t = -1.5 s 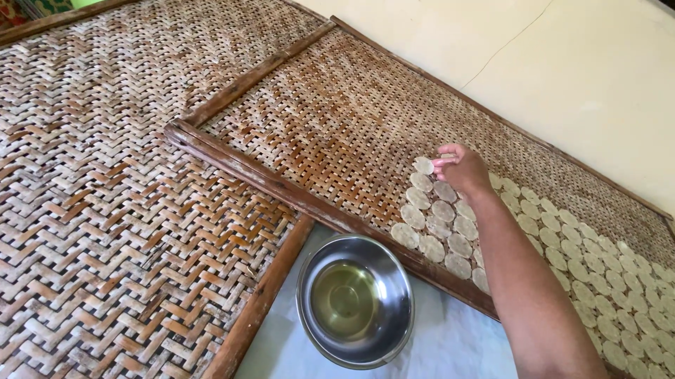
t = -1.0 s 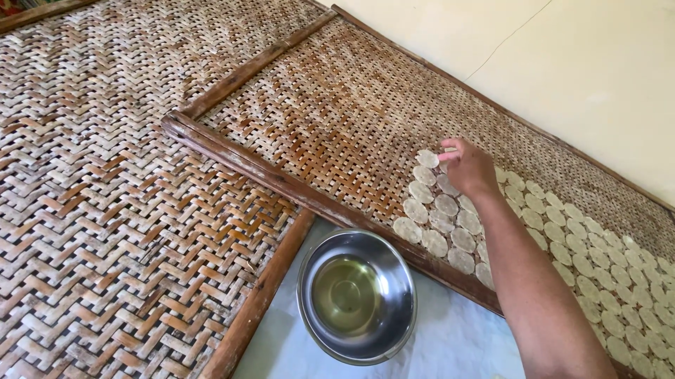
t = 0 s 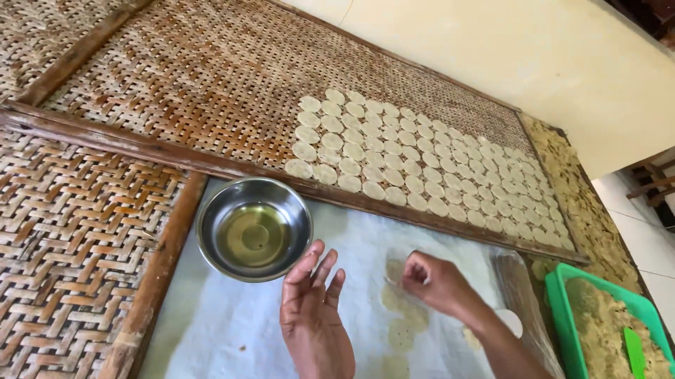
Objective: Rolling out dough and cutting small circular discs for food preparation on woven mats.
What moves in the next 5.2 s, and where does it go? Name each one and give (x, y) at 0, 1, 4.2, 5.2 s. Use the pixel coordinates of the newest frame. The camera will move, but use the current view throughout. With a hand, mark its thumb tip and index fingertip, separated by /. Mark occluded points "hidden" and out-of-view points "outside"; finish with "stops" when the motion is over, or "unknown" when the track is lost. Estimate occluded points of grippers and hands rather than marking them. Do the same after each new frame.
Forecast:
thin pale dough disc: (392, 298) (405, 297) (313, 96) (313, 96)
left hand: (320, 284)/(314, 258) (334, 284)/(332, 260) (319, 299)/(314, 295) (342, 285)/(343, 267)
right hand: (402, 285)/(409, 283) (415, 294)/(412, 284) (368, 145)/(365, 135) (397, 273)/(396, 266)

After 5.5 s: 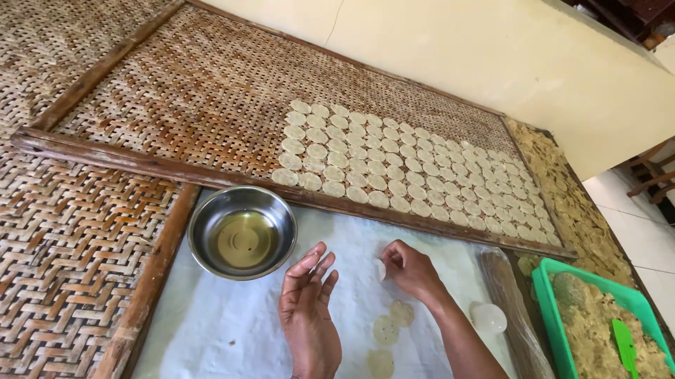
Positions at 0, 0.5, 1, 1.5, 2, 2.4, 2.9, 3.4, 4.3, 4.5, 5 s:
thin pale dough disc: (380, 270) (390, 269) (340, 199) (233, 167) (246, 173) (249, 173) (250, 173) (256, 172) stops
left hand: (316, 279)/(314, 261) (325, 286)/(326, 262) (361, 294)/(374, 286) (370, 288)/(368, 282) (355, 282)/(358, 283) (355, 280)/(358, 278) (353, 281)/(360, 280) (337, 288)/(353, 282) (323, 280)/(329, 263) stops
right hand: (389, 266)/(385, 262) (402, 263)/(397, 259) (354, 194)/(348, 187) (250, 164)/(249, 150) (265, 170)/(263, 158) (267, 172)/(261, 161) (274, 174)/(261, 165) (292, 176)/(266, 164) (402, 307)/(406, 305) (413, 298)/(414, 297) (425, 317)/(422, 313)

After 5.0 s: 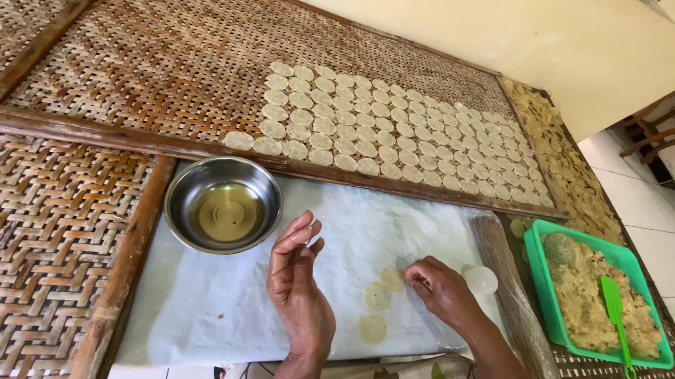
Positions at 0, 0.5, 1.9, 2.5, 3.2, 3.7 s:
thin pale dough disc: (391, 279) (391, 279) (405, 238) (305, 137) (249, 119) (238, 117)
left hand: (308, 251)/(312, 234) (309, 250)/(311, 234) (330, 258)/(337, 244) (358, 260)/(362, 253) (347, 256)/(342, 248) (349, 253)/(348, 250)
right hand: (413, 285)/(411, 282) (405, 285)/(402, 275) (413, 242)/(404, 234) (310, 133)/(300, 119) (255, 117)/(251, 104) (247, 117)/(241, 102)

